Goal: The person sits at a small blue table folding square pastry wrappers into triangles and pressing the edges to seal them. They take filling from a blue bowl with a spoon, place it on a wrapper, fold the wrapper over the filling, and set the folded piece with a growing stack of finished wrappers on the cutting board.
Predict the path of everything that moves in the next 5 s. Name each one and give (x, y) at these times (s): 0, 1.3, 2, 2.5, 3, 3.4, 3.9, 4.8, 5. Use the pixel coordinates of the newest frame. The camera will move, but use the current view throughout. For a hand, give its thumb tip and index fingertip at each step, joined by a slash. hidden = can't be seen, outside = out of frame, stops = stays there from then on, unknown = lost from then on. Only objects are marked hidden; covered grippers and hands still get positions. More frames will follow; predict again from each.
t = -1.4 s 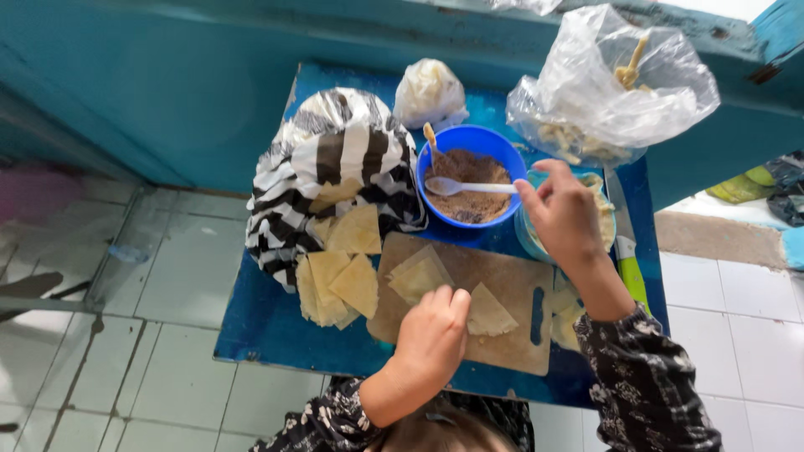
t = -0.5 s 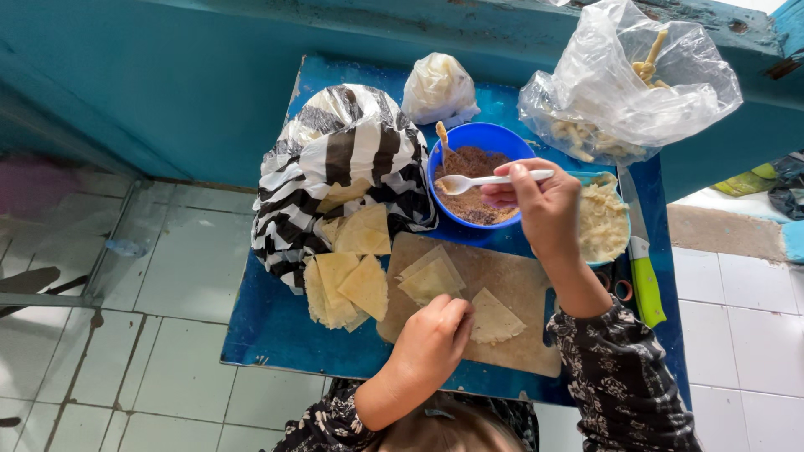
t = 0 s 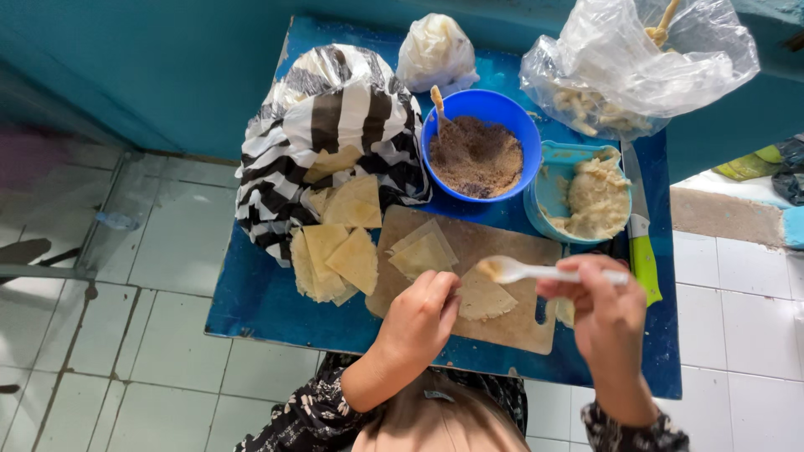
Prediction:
white plastic spoon: (543, 272) (508, 173) stops
left hand: (458, 298)/(454, 287) (471, 308)/(469, 302) (473, 315)/(474, 291) (464, 324)/(474, 311) (471, 317)/(477, 298) (458, 331)/(469, 310) (459, 328)/(467, 307) (469, 308)/(460, 305) (471, 301)/(460, 298)
right hand: (589, 264)/(566, 263) (539, 206)/(553, 205) (512, 316)/(509, 299) (497, 317)/(499, 306) (489, 309)/(496, 305) (516, 322)/(507, 308) (495, 309)/(503, 305) (488, 306)/(488, 294) (488, 309)/(482, 295)

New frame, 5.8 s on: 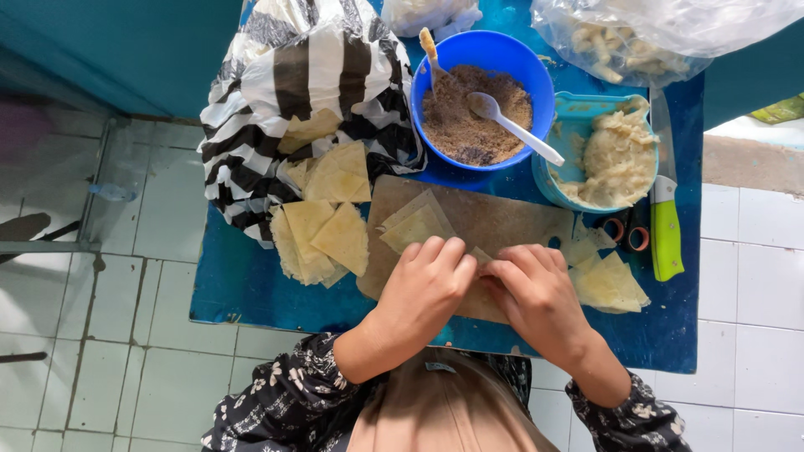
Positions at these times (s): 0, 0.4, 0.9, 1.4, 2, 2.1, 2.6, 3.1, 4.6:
white plastic spoon: (515, 128) (515, 128) (515, 128) (515, 128) (515, 128) (515, 128) (515, 128) (520, 117) (500, 100)
triangular pastry wrapper: (481, 262) (483, 263) (485, 265) (488, 241) hidden hidden hidden hidden hidden
triangular pastry wrapper: (416, 225) (416, 225) (416, 225) (416, 225) (416, 225) (416, 225) (472, 265) (486, 257) (485, 256)
left hand: (459, 282)/(462, 273) (468, 276)/(480, 254) (463, 284)/(474, 251) (403, 234)/(405, 199) (410, 215)/(400, 215) (415, 219)/(402, 218) (403, 217)/(403, 218) (465, 261)/(462, 251) (461, 261)/(461, 249)
right hand: (491, 285)/(487, 268) (492, 280)/(488, 260) (492, 280)/(489, 261) (507, 246)/(508, 232) (622, 119)/(626, 103) (500, 267)/(479, 243) (518, 308)/(497, 275) (548, 138)/(570, 113) (538, 81)/(526, 85)

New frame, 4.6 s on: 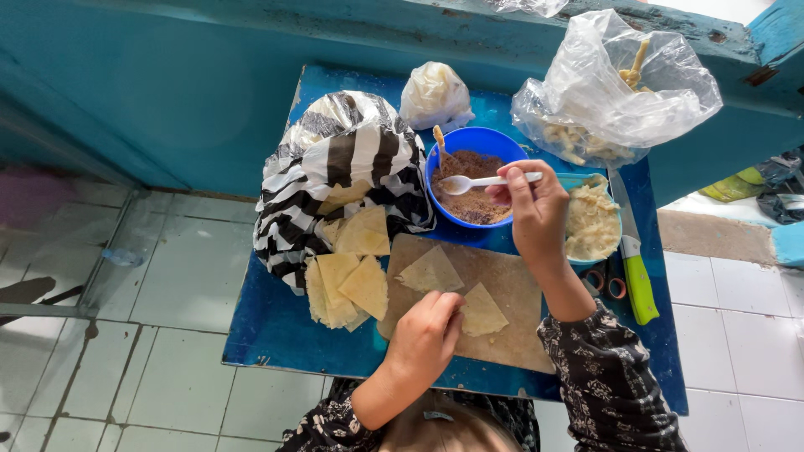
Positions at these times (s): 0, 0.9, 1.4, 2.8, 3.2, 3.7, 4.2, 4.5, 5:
white plastic spoon: (487, 182) (520, 338) (516, 325) (512, 193) stops
triangular pastry wrapper: (481, 313) (480, 310) (483, 310) (489, 298) (484, 294) (481, 285) (485, 289) (488, 291) (482, 298)
left hand: (459, 317)/(460, 306) (461, 321)/(463, 302) (465, 317)/(466, 292) (479, 316)/(480, 287) (467, 319)/(477, 310) (465, 308)/(471, 300) (479, 308)/(468, 304) (482, 301)/(472, 296) (470, 309)/(480, 296)
right hand: (515, 168)/(506, 172) (557, 356)/(554, 346) (534, 366)/(529, 359) (505, 305)/(510, 286) (507, 322)/(501, 307) (494, 302)/(495, 296) (492, 316)/(492, 304) (499, 308)/(500, 296) (493, 308)/(494, 296)

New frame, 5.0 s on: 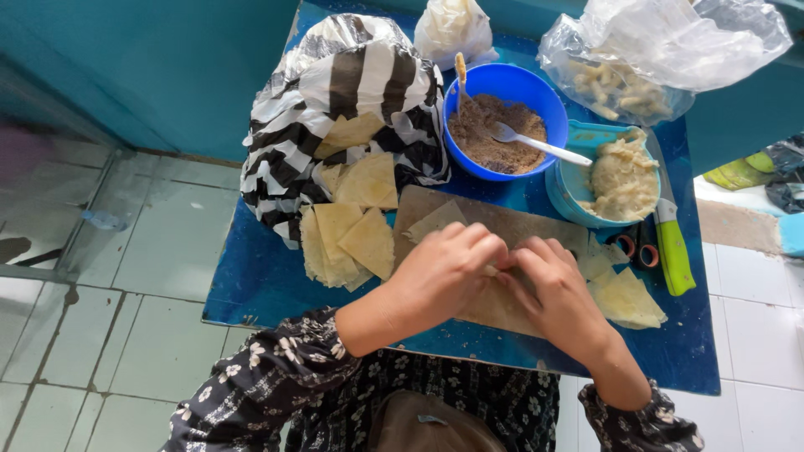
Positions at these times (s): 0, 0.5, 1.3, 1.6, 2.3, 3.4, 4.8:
white plastic spoon: (541, 146) (541, 146) (541, 146) (541, 146) (541, 146) (532, 126) (508, 297)
triangular pastry wrapper: (494, 269) (496, 263) (490, 252) (555, 186) hidden hidden hidden
triangular pastry wrapper: (436, 221) (436, 221) (436, 221) (436, 221) (436, 221) (504, 281) (482, 284)
left hand: (480, 279)/(493, 265) (468, 275)/(477, 267) (454, 220)/(478, 167) (425, 208)/(435, 174) (433, 209)/(424, 209) (473, 268)/(471, 242) (458, 273)/(456, 245)
right hand: (505, 279)/(505, 267) (504, 279)/(501, 263) (503, 264)/(502, 248) (572, 203)/(576, 195) (496, 276)/(477, 247) (550, 120)/(553, 117) (539, 332)/(536, 316)

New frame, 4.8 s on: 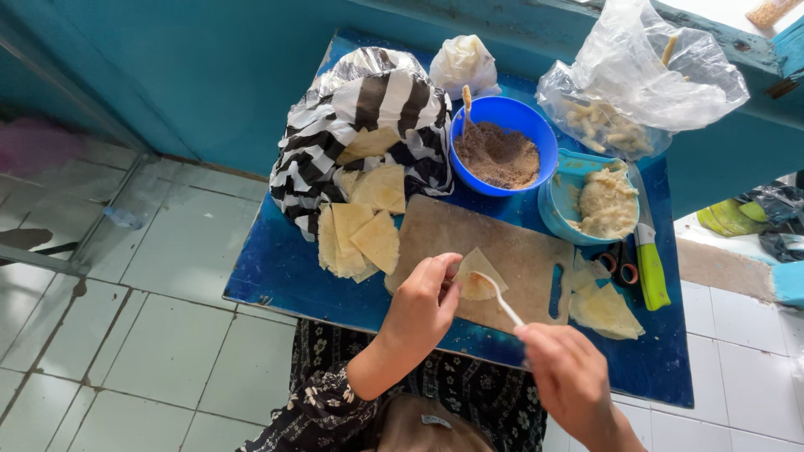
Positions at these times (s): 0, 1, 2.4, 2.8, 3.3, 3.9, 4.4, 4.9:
white plastic spoon: (502, 305) (524, 178) stops
left hand: (458, 285)/(458, 258) (470, 301)/(465, 298) (462, 320)/(475, 301) (458, 318)/(473, 298) (464, 304)/(469, 298) (455, 287)/(454, 282) (472, 301)/(469, 289) (460, 289)/(462, 283)
right hand: (531, 345)/(528, 329) (503, 309)/(513, 304) (499, 315)/(489, 290) (501, 328)/(495, 309) (490, 303)/(495, 296) (485, 297)/(491, 288) stops

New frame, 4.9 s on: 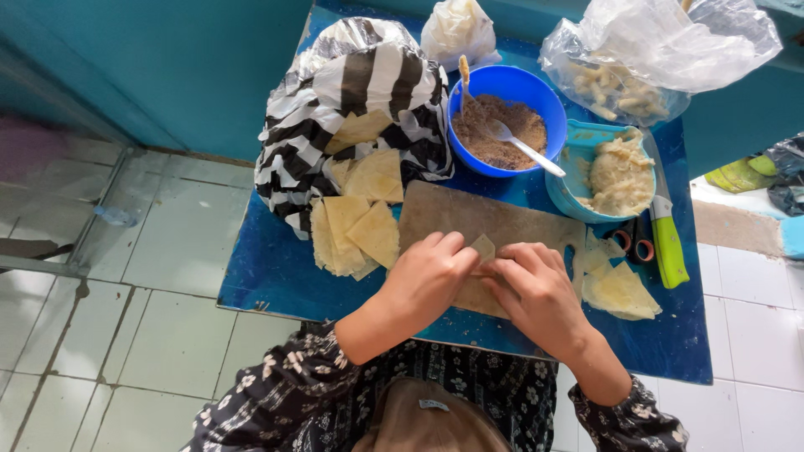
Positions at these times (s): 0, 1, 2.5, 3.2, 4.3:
triangular pastry wrapper: (482, 252) (481, 253) (478, 232) (737, 5) hidden
left hand: (463, 272)/(465, 266) (464, 269)/(468, 262) (430, 233)/(445, 188) (377, 257)/(363, 222) (372, 246)/(365, 231)
right hand: (492, 281)/(489, 267) (485, 274)/(486, 259) (490, 244)/(491, 232) (745, 35)/(745, 42) (397, 189)/(370, 176)

